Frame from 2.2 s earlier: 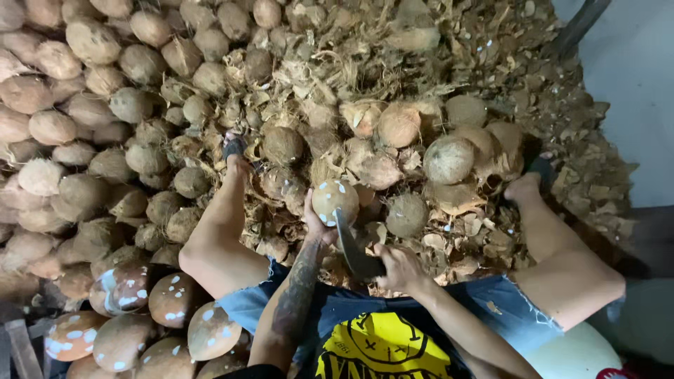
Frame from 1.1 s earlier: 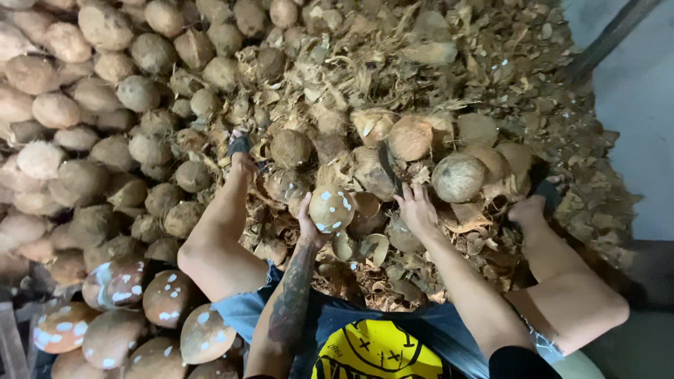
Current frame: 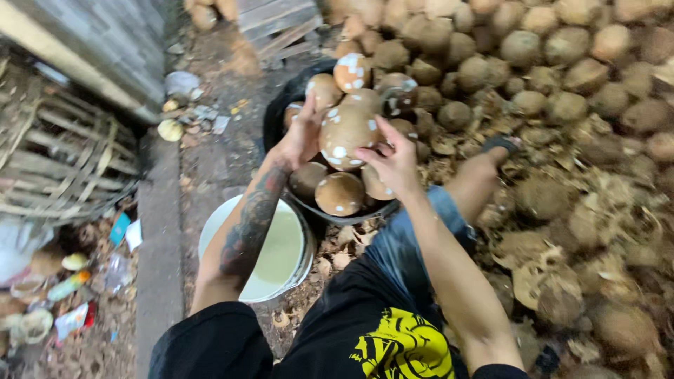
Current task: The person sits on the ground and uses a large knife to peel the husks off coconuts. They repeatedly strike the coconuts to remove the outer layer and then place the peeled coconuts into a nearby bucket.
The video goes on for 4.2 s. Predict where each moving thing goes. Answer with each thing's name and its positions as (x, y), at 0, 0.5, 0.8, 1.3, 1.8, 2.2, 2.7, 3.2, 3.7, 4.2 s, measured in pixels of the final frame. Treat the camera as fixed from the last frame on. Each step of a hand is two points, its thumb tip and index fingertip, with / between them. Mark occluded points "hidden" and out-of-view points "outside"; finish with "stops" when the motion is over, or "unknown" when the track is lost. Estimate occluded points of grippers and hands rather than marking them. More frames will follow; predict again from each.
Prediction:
peeled coconut with white spots: (349, 136) (289, 153) (292, 144) (298, 141) hidden hidden hidden hidden hidden hidden
large curved knife: hidden hidden hidden hidden (561, 329) (544, 318) (532, 331) (534, 369) outside (539, 344)
brown fibrous coconut: (522, 346) (522, 346) (522, 346) (522, 346) (522, 346) (522, 346) (522, 346) (522, 346) (532, 301) (487, 270)
left hand: (319, 93)/(353, 110) (269, 123)/(291, 132) (273, 121)/(303, 138) (313, 61)/(344, 97) (584, 246)/(559, 241) (585, 294)/(540, 289) (463, 268)/(476, 262) (472, 317)/(463, 318) (554, 285)/(528, 295) (483, 239)/(477, 245)
right hand: (356, 157)/(378, 121) (293, 167)/(302, 135) (307, 175)/(295, 164) (368, 137)/(364, 123) (553, 347)/(550, 354) (505, 341)/(517, 345) (497, 338)/(500, 350) (494, 354)/(503, 361) (512, 343)/(516, 356) (494, 333)/(486, 344)

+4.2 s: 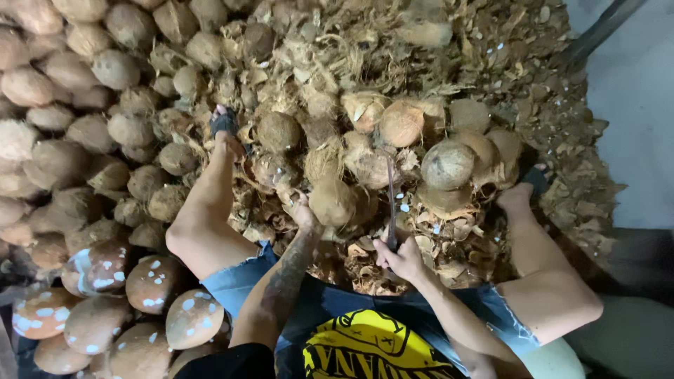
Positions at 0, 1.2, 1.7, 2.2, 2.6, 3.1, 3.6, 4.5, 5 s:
large curved knife: (392, 214) (379, 234) (389, 227) (386, 217) (360, 241) (359, 235) (357, 230) (385, 233) (368, 236)
left hand: (304, 195)/(310, 196) (297, 191)/(301, 190) (295, 190)/(307, 194) (302, 196)/(303, 194) (299, 194)/(305, 193) (299, 195)/(301, 194) (303, 191)/(307, 193) (311, 187)/(328, 186) (315, 182)/(324, 187)
right hand: (375, 248)/(381, 260) (362, 280)/(365, 285) (379, 277)/(381, 279) (374, 271)/(376, 272) (362, 285)/(366, 289) (361, 276)/(364, 281) (362, 278)/(367, 277) (375, 285)/(381, 288) (369, 279)/(375, 286)

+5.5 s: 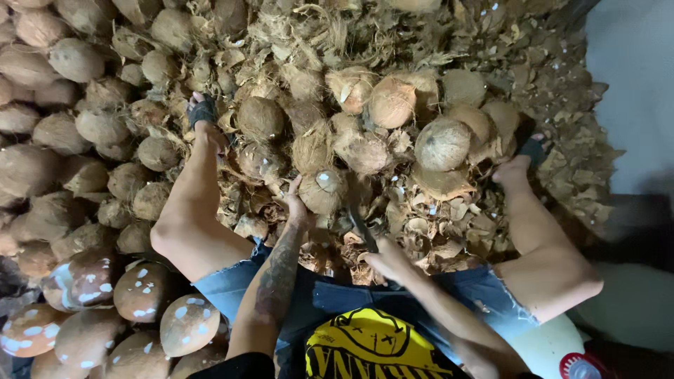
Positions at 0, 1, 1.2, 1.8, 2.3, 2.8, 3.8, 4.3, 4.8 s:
large curved knife: (360, 225) (361, 235) (360, 229) (387, 207) (386, 241) (385, 242) (384, 203) (363, 223) (361, 226)
brown fibrous coconut: (322, 191) (324, 192) (333, 194) (334, 190) (335, 193) (339, 192) (336, 195) (332, 195) (339, 188)
left hand: (305, 173)/(316, 174) (304, 175)/(316, 174) (314, 178)/(323, 178) (314, 169)/(317, 167) (314, 173)/(315, 169) (322, 170)/(322, 168) (327, 167)/(333, 166) (334, 167)/(329, 173) (341, 163)/(338, 166)
right hand: (362, 266)/(371, 266) (350, 269)/(362, 275) (353, 268)/(362, 285) (384, 259)/(381, 252) (381, 272)/(385, 280) (379, 267)/(377, 265) (387, 260)/(393, 263) (377, 267)/(383, 270) (362, 267)/(363, 272)

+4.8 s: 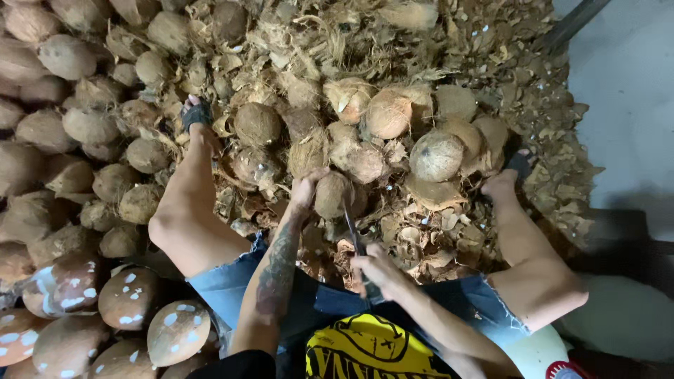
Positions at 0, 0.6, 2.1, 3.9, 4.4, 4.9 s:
large curved knife: (354, 234) (378, 248) (364, 233) (453, 265) (360, 240) (368, 237)
left hand: (336, 170)/(332, 174) (309, 161)/(325, 167) (313, 176)/(314, 177) (320, 186)/(310, 174) (317, 192)/(316, 175) (314, 191)/(315, 176)
right hand: (354, 274)/(355, 280) (366, 272)/(368, 271) (370, 282)/(376, 292) (383, 280)/(390, 270) (360, 275)/(364, 282) (362, 262)/(370, 276)

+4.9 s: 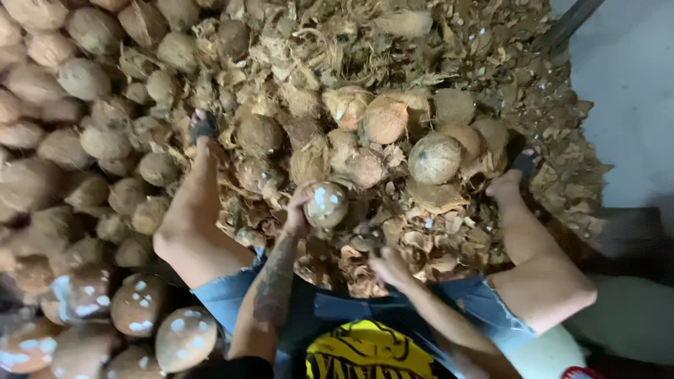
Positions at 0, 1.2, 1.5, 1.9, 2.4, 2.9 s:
large curved knife: (373, 240) (457, 272) (366, 225) (460, 285) (368, 219) (456, 315)
left hand: (316, 198)/(317, 183) (318, 195)/(321, 185) (312, 192)/(314, 188) (310, 189)/(320, 195) (310, 187)/(313, 190) (301, 183)/(312, 184)
right hand: (367, 265)/(377, 279) (394, 274)/(405, 283) (368, 276)/(376, 278) (387, 294)/(391, 302) (377, 272)/(382, 281) (412, 290)/(386, 290)

